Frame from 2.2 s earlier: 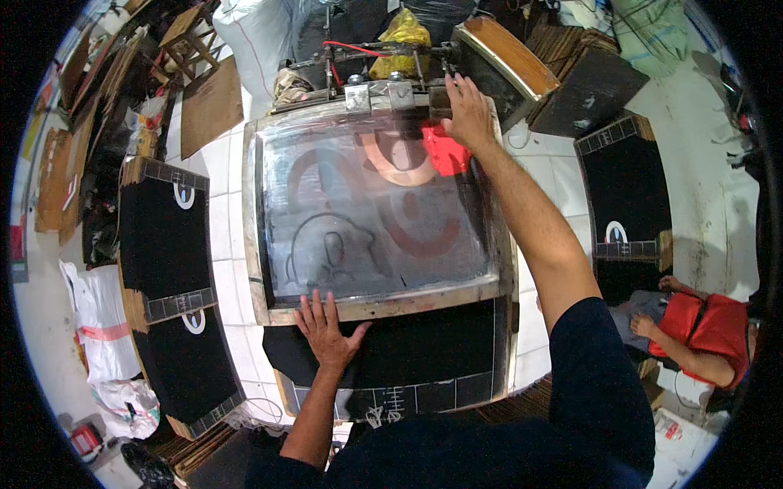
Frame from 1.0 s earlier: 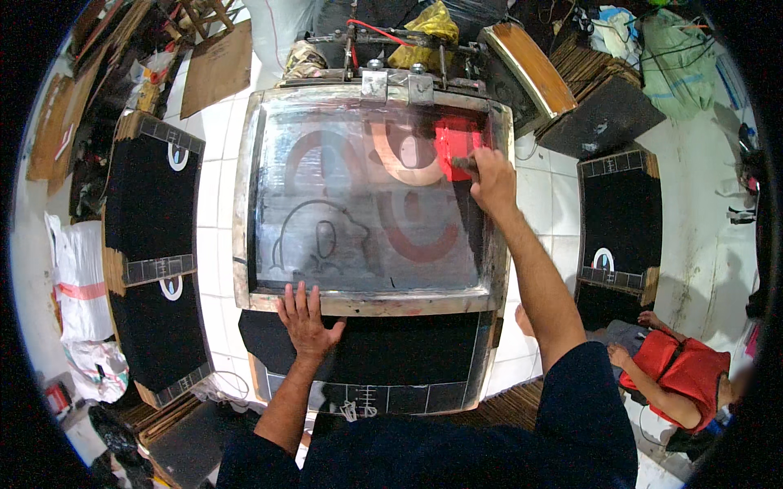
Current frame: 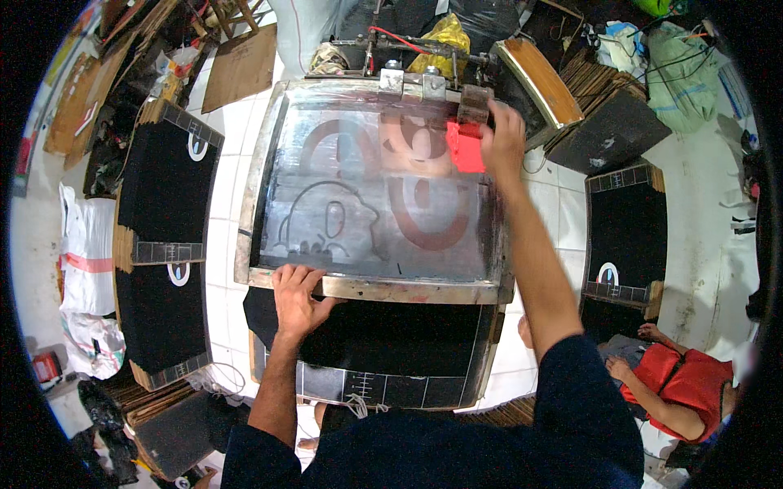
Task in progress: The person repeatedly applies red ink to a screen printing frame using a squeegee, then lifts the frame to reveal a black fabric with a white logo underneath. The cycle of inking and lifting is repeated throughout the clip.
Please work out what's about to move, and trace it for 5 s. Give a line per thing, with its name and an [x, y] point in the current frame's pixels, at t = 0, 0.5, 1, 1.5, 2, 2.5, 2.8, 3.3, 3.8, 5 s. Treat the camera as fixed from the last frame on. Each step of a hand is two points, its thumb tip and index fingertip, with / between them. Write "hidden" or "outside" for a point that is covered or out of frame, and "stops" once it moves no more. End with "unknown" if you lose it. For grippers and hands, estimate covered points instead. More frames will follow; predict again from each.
wooden screen printing frame: [377, 189] [384, 104] [434, 15] [440, 14] [416, 9] [399, 20] [409, 30] [392, 25] [404, 39] [389, 186]
small squeegee: [475, 105] [464, 79] hidden hidden hidden hidden hidden hidden hidden [471, 105]
board with black printed fabric: hidden hidden hidden [247, 269] [130, 283] [319, 270] [379, 264] [378, 260] [383, 249] [374, 325]
left hand: [333, 296]/[323, 273] [219, 218]/[166, 200] [285, 352]/[285, 350] [222, 319]/[223, 322] [86, 406]/[94, 407] [228, 345]/[229, 350] [280, 341]/[261, 332] [279, 332]/[256, 323] [278, 316]/[247, 302] [339, 290]/[323, 263]
right hand: [480, 126]/[490, 101] [524, 97]/[548, 77] outside outside outside outside outside outside outside [479, 111]/[477, 97]

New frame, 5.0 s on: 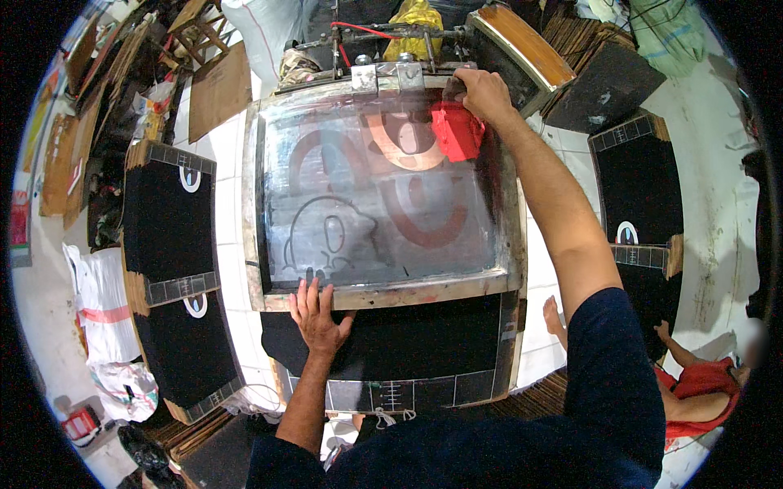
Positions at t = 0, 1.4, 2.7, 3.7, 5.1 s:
wooden screen printing frame: [383, 193] [381, 192] [371, 7] outside [342, 17]
small squeegee: [455, 89] [464, 123] hidden hidden hidden
board with black printed fabric: hidden hidden hidden [139, 382] [378, 296]
left hand: [351, 309]/[329, 286] [340, 310]/[328, 288] [311, 360]/[309, 360] [136, 444]/[142, 442] [299, 357]/[272, 349]
right hand: [465, 95]/[460, 80] [469, 133]/[460, 110] outside outside outside

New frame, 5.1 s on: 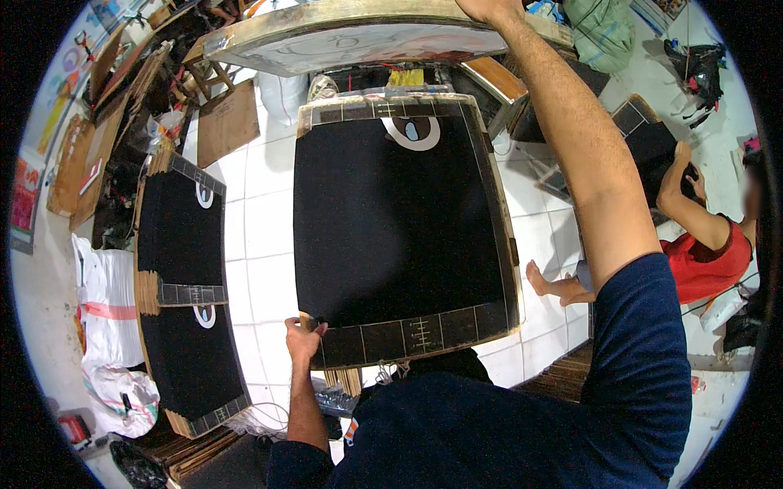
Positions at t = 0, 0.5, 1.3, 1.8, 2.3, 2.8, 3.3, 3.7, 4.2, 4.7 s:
wooden screen printing frame: [379, 43] [399, 89] [393, 173] [393, 173] [393, 173] [396, 169] [393, 171] [395, 152] [378, 45] [401, 35]
small squeegee: hidden hidden [435, 105] [444, 124] [443, 125] [446, 119] [436, 97] [450, 81] stops
board with black printed fabric: [401, 232] [424, 231] stops
left hand: [324, 325]/[297, 322] [323, 260]/[297, 254] [372, 265]/[347, 237] [370, 269]/[349, 240] [371, 269]/[350, 240] [362, 259]/[352, 238] [363, 262]/[351, 241] [374, 231]/[347, 207] [296, 327]/[296, 337] [317, 352]/[312, 352]
right hand: outside [450, 49]/[456, 53] [445, 108]/[441, 87] [451, 122]/[447, 115] [453, 122]/[449, 116] [454, 119]/[448, 110] [441, 97]/[436, 79] [445, 188]/[451, 167] outside outside

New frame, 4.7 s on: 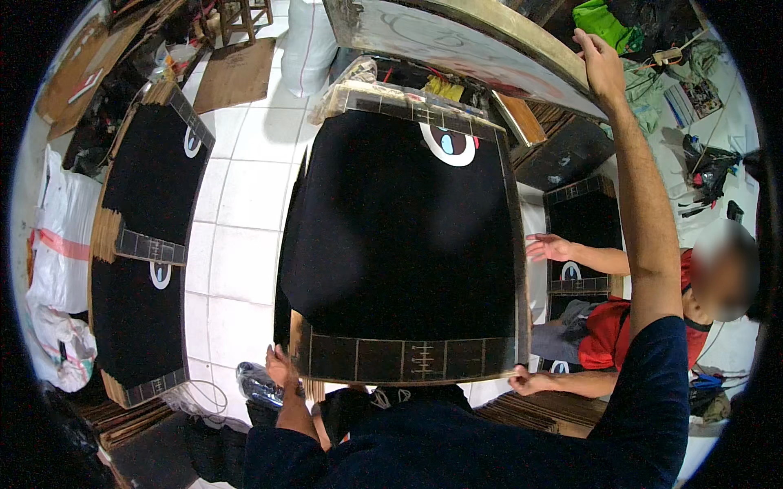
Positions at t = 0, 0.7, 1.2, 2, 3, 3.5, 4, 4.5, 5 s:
wooden screen printing frame: [471, 49] [464, 50] [453, 43] [467, 52] [471, 102] [412, 182] stops
small squeegee: [515, 114] [515, 114] [515, 114] [515, 114] [515, 114] [515, 114] [490, 118] stops
board with black printed fabric: [286, 263] [140, 285] [228, 261] [422, 251] [454, 256] stops
right hand: [576, 32]/[577, 37] [571, 21]/[574, 26] [564, 29]/[566, 32] [573, 26]/[569, 33] [546, 85]/[547, 93] [467, 167]/[480, 144] [475, 132]/[473, 119] stops

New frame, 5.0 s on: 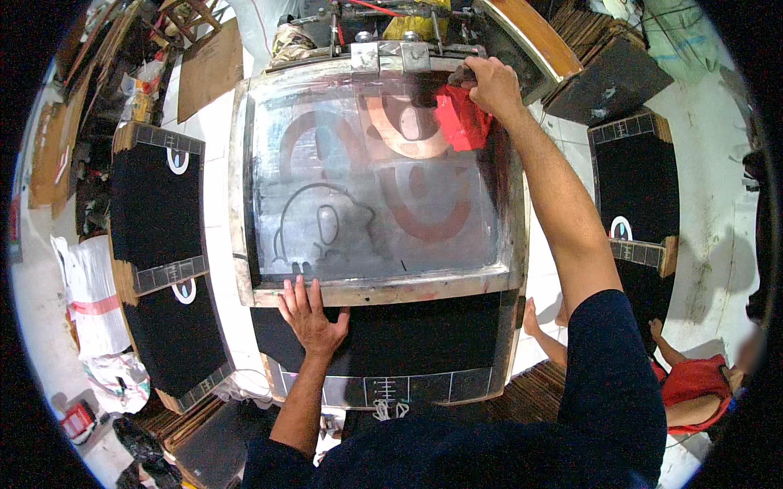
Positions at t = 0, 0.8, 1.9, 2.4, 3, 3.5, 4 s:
wooden screen printing frame: [377, 183] [374, 186] outside outside outside outside outside
small squeegee: [461, 77] [467, 93] hidden hidden hidden hidden hidden
board with black printed fabric: hidden hidden hidden [278, 256] [132, 327] [277, 283] [382, 265]
left hand: [343, 306]/[314, 280] [328, 308]/[316, 288] [262, 323]/[264, 323] [278, 342]/[280, 343] [116, 447]/[126, 447] [214, 384]/[222, 396] [291, 359]/[272, 359]
right hand: [476, 87]/[466, 69] [470, 104]/[461, 78] unknown

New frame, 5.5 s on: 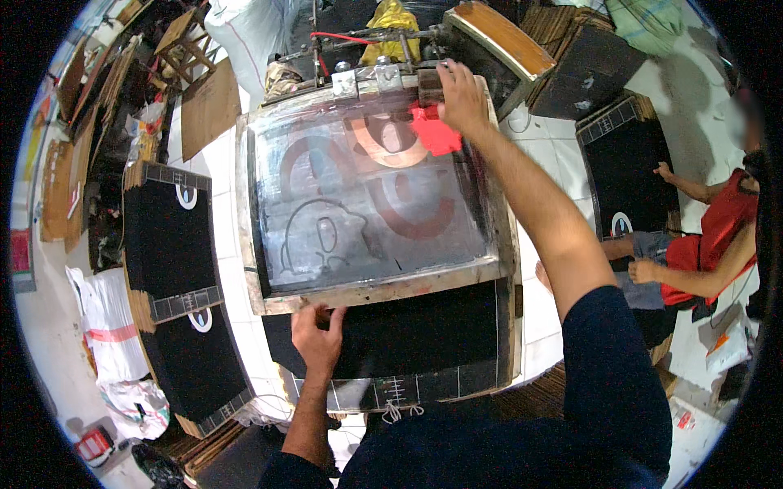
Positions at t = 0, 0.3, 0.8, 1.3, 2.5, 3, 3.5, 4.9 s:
wooden screen printing frame: [371, 196] [371, 196] [371, 196] [371, 196] [364, 194] [336, 61] outside [349, 4]
small squeegee: [431, 86] [431, 91] [444, 127] [444, 140] [435, 87] hidden hidden hidden
left hand: [346, 310]/[327, 304] [361, 308]/[327, 281] [360, 309]/[327, 283] [359, 305]/[329, 282] [349, 308]/[328, 288] [204, 295]/[195, 290] [319, 373]/[326, 370] [119, 457]/[124, 453]
right hand: [444, 99]/[439, 70] [443, 91]/[435, 76] [457, 125]/[445, 114] [457, 143]/[451, 133] [429, 243]/[435, 214] outside unknown

